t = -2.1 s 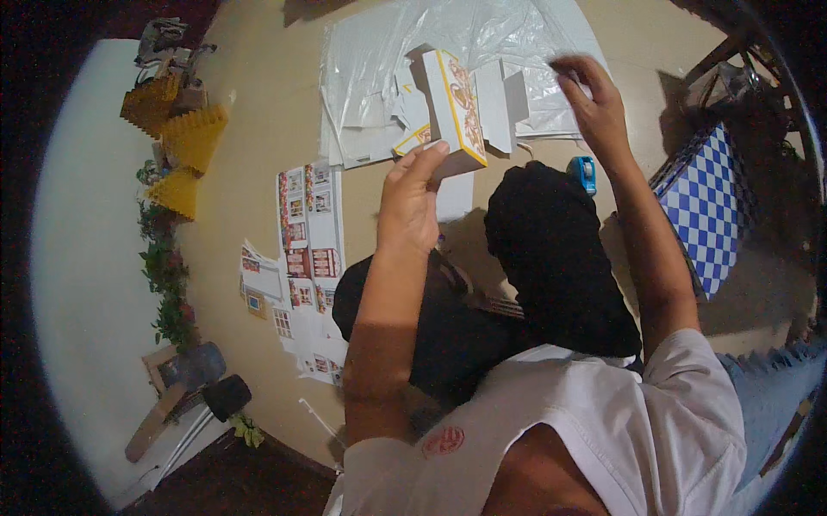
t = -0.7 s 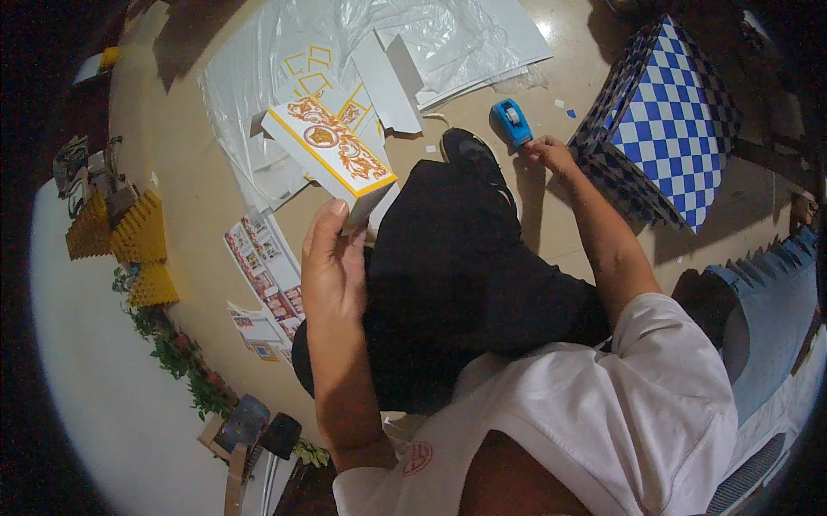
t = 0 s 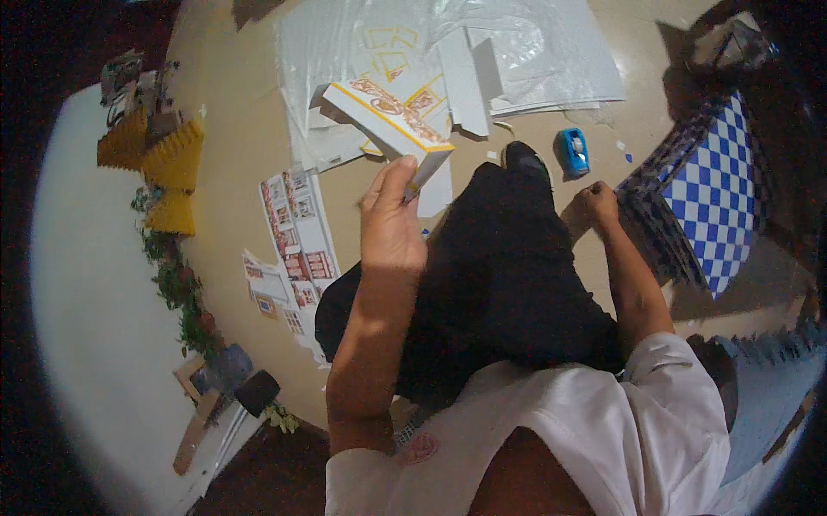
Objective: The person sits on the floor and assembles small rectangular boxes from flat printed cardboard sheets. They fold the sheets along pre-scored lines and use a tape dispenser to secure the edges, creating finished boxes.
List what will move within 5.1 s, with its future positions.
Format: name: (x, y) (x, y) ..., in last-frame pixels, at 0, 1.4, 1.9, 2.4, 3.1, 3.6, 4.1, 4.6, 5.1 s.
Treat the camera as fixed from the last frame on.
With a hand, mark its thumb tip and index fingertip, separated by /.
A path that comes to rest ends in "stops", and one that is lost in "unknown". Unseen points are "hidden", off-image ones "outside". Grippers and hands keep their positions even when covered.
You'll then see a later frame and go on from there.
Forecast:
white cardboard box with yellow trim and red ornament: (388, 126) (312, 111) (317, 117) (366, 112) (370, 256) (344, 257) (340, 283) (344, 278) (350, 253)
left hand: (402, 165)/(403, 153) (415, 167)/(411, 160) (402, 159)/(411, 159) (436, 226)/(421, 227) (387, 202)/(390, 161) (341, 249)/(359, 207) (341, 250)/(331, 196) (322, 241)/(325, 186) (300, 198)/(305, 160)
right hand: (584, 191)/(588, 188) (428, 153)/(421, 117) (428, 167)/(424, 125) (504, 47)/outside (303, 225)/(251, 189) (262, 181)/(275, 164) (285, 284)/(273, 208) (302, 239)/(268, 200) (306, 167)/(290, 142)

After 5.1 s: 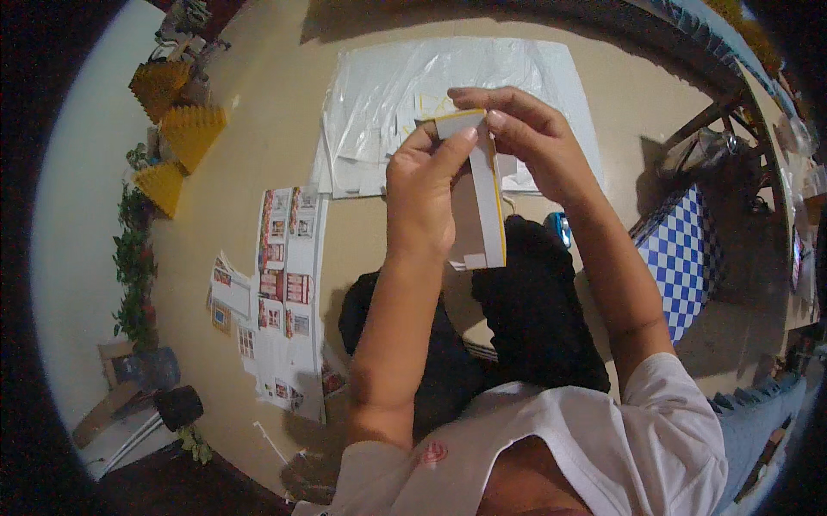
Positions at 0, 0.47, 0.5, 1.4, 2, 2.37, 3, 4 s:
white cardboard box with yellow trim and red ornament: (470, 188) (468, 188) (469, 186) (445, 174) (441, 167) (452, 173) (451, 163) (421, 187)
left hand: (470, 133)/(469, 119) (454, 121)/(451, 109) (454, 122)/(451, 109) (419, 141)/(411, 135) (420, 141)/(413, 138) (427, 141)/(419, 137) (443, 135)/(435, 132) (401, 155)/(395, 154)
right hand: (492, 116)/(467, 104) (469, 101)/(448, 102) (468, 100)/(447, 102) (559, 246)/(564, 243) (561, 252)/(559, 253) (557, 255)/(556, 260) (561, 251)/(565, 256) (552, 260)/(555, 263)

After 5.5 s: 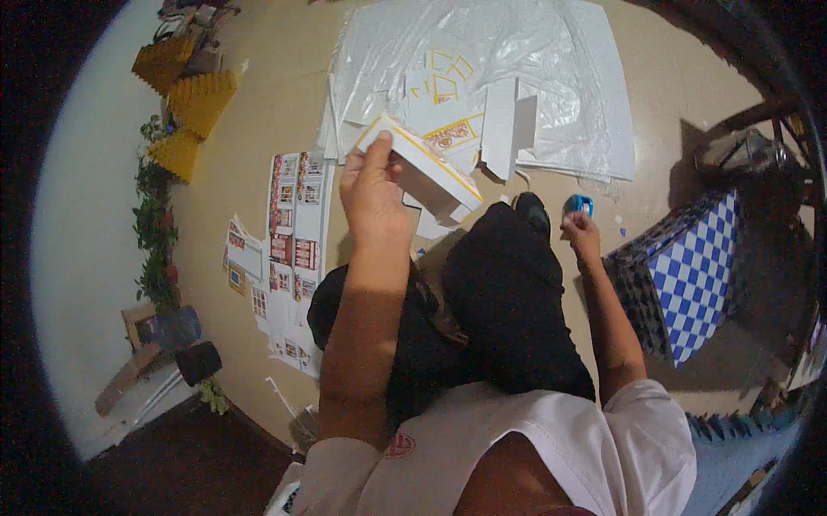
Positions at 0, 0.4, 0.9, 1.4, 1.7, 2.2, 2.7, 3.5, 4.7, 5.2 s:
white cardboard box with yellow trim and red ornament: (420, 172) (418, 145) (387, 137) (382, 142) (378, 143) (368, 147) (347, 136) (356, 154) (416, 125) (404, 150)
left hand: (387, 134)/(379, 132) (417, 124)/(414, 118) (412, 133)/(418, 128) (423, 135)/(426, 137) (422, 136)/(418, 129) (405, 137)/(406, 134) (375, 131)/(389, 136) (289, 137)/(301, 119) (294, 155)/(307, 129) (303, 171)/(312, 135)
right hand: (564, 218)/(566, 215) (440, 139)/(450, 69) (431, 138)/(430, 100) (434, 122)/(435, 110) (434, 118)/(434, 118) (421, 125)/(421, 123) (407, 147)/(418, 131) (396, 218)/(411, 132) (515, 131)/(482, 134) (518, 133)/(473, 144)

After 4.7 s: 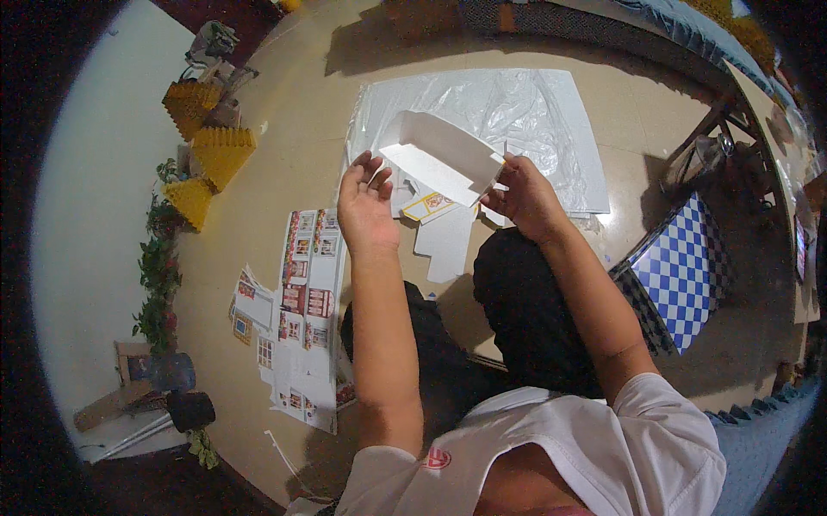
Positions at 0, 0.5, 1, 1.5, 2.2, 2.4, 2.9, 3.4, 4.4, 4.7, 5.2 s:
white cardboard box with yellow trim and red ornament: (442, 157) (439, 168) (428, 212) (430, 199) (453, 211) (453, 208) (452, 207) (442, 185) (423, 159) (420, 179) (422, 238)
left hand: (356, 169)/(364, 155) (371, 173)/(372, 156) (371, 209)/(388, 204) (416, 208)/(394, 166) (445, 206)/(439, 197) (445, 203)/(435, 193) (446, 198)/(435, 194) (450, 201)/(436, 194) (442, 196)/(427, 185) (408, 178)/(400, 158) (424, 215)/(434, 201)
right hand: (508, 157)/(485, 164) (510, 153)/(480, 169) (481, 190)/(474, 214) (457, 198)/(466, 218) (459, 196)/(452, 178) (456, 201)/(452, 180) (458, 206)/(459, 186) (463, 201)/(462, 186) (465, 195)/(467, 182) (448, 250)/(441, 234) (465, 209)/(445, 197)

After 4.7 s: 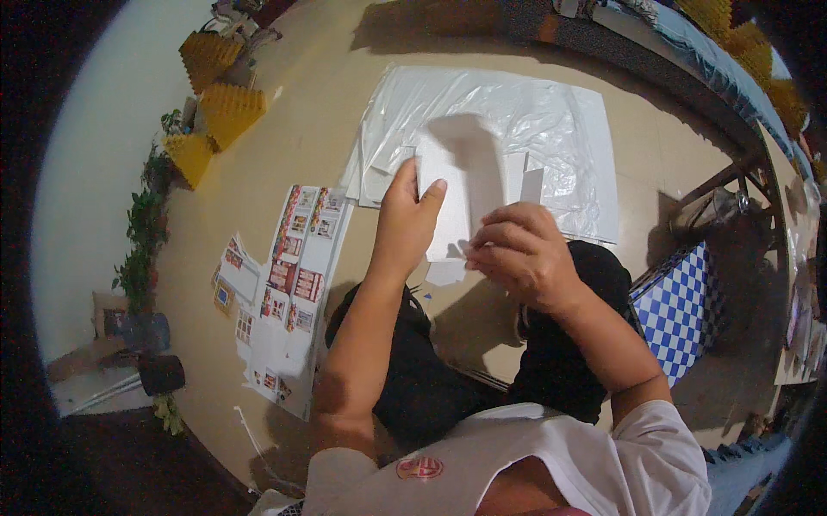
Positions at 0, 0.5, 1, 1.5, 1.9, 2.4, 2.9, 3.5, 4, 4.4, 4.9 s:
white cardboard box with yellow trim and red ornament: (461, 187) (451, 250) (479, 233) (490, 242) (485, 237) (476, 231) (479, 233) (486, 246) (483, 239) (476, 230) (480, 231)
left hand: (447, 183)/(439, 158) (452, 223)/(465, 209) (475, 223)/(473, 193) (486, 243)/(483, 226) (482, 245)/(474, 227) (483, 222)/(471, 196) (481, 233)/(480, 202) (491, 253)/(493, 212) (485, 238)/(486, 203) (486, 233)/(483, 195) (487, 220)/(476, 210)
right hand: (479, 270)/(477, 252) (512, 234)/(490, 214) (500, 217)/(500, 217) (500, 220)/(499, 205) (497, 232)/(493, 209) (505, 218)/(503, 205) (509, 216)/(509, 217) (506, 220)/(496, 231) (500, 219)/(498, 221) (499, 230)/(504, 216) (499, 225)/(509, 215)

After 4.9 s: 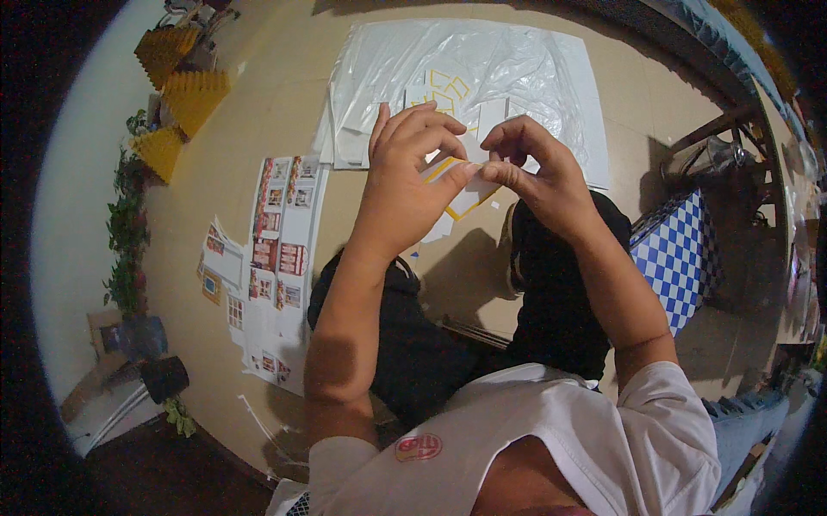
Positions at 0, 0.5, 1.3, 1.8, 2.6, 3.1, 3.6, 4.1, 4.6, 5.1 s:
white cardboard box with yellow trim and red ornament: (463, 181) (464, 129) (445, 164) (451, 155) (616, 110) (617, 101) (477, 95) (528, 105) (528, 123) (478, 166)
left hand: (469, 168)/(456, 157) (454, 165)/(443, 160) (367, 137)/(386, 132) (341, 129)/(359, 118) (309, 157)/(313, 148) (282, 273)/(285, 266) (351, 291)/(357, 285) (359, 327)/(366, 321) (339, 343)/(348, 335) (333, 331)/(327, 309)
right hand: (484, 173)/(494, 161) (511, 151)/(510, 133) (504, 155)/(501, 150) (517, 167)/(520, 161) (633, 157)/(626, 150) (645, 164)/(641, 157) (533, 136)/(534, 130) (561, 120)/(560, 121) (557, 139)/(559, 139) (552, 171)/(557, 168)

